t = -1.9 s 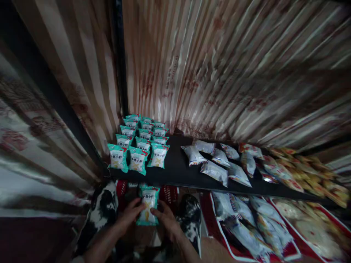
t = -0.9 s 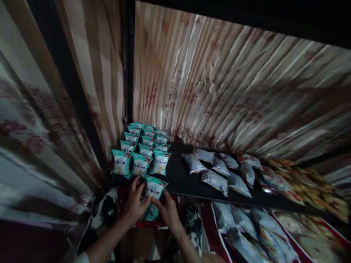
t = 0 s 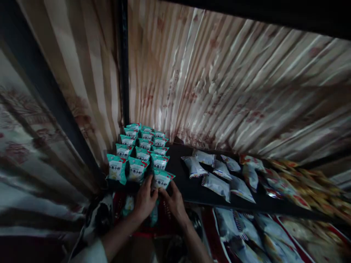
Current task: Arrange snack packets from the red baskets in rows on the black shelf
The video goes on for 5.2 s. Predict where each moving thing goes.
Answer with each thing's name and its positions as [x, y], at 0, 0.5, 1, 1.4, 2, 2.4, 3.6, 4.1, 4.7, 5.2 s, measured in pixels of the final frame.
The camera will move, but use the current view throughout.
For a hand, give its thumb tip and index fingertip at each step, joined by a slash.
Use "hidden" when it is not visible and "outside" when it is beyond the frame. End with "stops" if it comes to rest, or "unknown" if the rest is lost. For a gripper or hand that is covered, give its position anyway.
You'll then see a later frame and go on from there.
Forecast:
teal snack packet: [162, 180] [160, 179] [159, 179] [155, 177] [156, 179] [154, 182] [148, 174] [148, 176] [150, 173] [150, 172]
teal snack packet: [137, 170] [137, 170] [137, 170] [137, 170] [137, 170] [137, 170] [132, 172] [131, 171] [131, 163] [131, 166]
left hand: [155, 190]/[153, 176] [154, 193]/[152, 176] [152, 198]/[151, 180] [146, 201]/[147, 185] [146, 201]/[150, 188] [143, 203]/[149, 191] [127, 187]/[128, 180] [131, 191]/[133, 182] [136, 172]/[140, 158] [141, 188]/[149, 177]
right hand: [161, 188]/[164, 179] [160, 187]/[162, 178] [159, 185]/[162, 177] [155, 185]/[159, 176] [154, 185]/[164, 173] [154, 189]/[162, 177] [150, 177]/[152, 176] [148, 181]/[156, 173] [150, 176]/[154, 175] [150, 177]/[159, 168]

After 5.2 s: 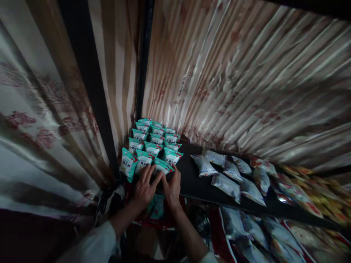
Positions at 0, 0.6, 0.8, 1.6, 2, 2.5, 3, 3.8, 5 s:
left hand: [154, 182]/[162, 173] [157, 184]/[167, 180] [158, 182]/[166, 178] [156, 180]/[165, 176] [157, 180]/[166, 176] [159, 180]/[166, 175] [159, 179]/[166, 175] [162, 180]/[167, 173] [164, 177]/[171, 171]
right hand: [164, 173]/[172, 165] [155, 150]/[154, 143] [152, 150]/[151, 144] [156, 143]/[155, 136] [152, 141]/[152, 135] [158, 130]/[162, 131] [156, 131]/[158, 131] unknown

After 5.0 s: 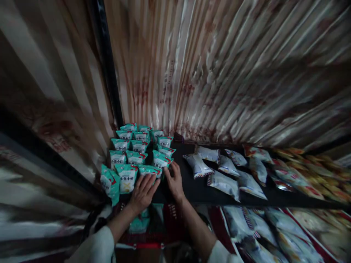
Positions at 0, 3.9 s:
teal snack packet: [161, 161] [155, 165]
left hand: [153, 188]/[159, 180] [155, 195]/[161, 187]

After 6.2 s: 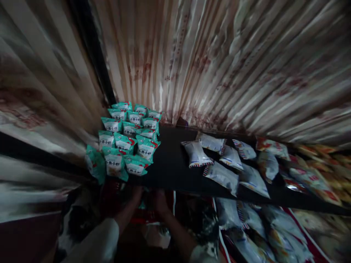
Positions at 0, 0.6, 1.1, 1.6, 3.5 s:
teal snack packet: hidden [144, 212] [148, 236] [182, 193] [169, 124]
left hand: [144, 181]/[146, 179] [136, 216]/[134, 211] [141, 231]/[138, 220] [169, 195]/[166, 181] unknown
right hand: [152, 193]/[147, 192] [150, 233]/[142, 230] [164, 254]/[160, 241] [186, 201]/[181, 185] [172, 129]/[173, 126]

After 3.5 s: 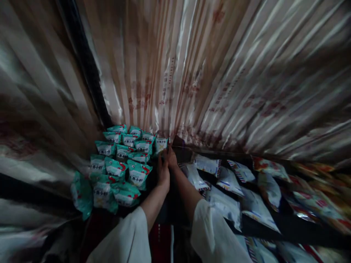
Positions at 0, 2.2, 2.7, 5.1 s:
teal snack packet: hidden [119, 253] outside [161, 154]
right hand: [165, 151]/[166, 147] [138, 239]/[137, 239] [152, 262]/[146, 255] [165, 160]/[166, 154]

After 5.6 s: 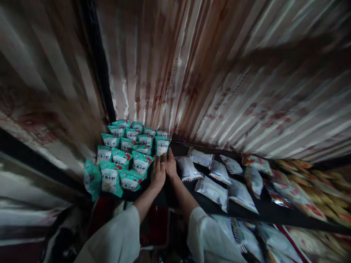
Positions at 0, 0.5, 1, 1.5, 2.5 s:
teal snack packet: [162, 147] [159, 156] [159, 156] [161, 152] [161, 145]
left hand: [163, 162]/[161, 156] [154, 200]/[160, 192] [138, 221]/[146, 218] [158, 188]/[162, 183] [154, 195]/[160, 192]
right hand: [165, 153]/[167, 147] [163, 184]/[163, 176] [154, 206]/[153, 200] [159, 159]/[169, 152] [157, 152]/[168, 146]

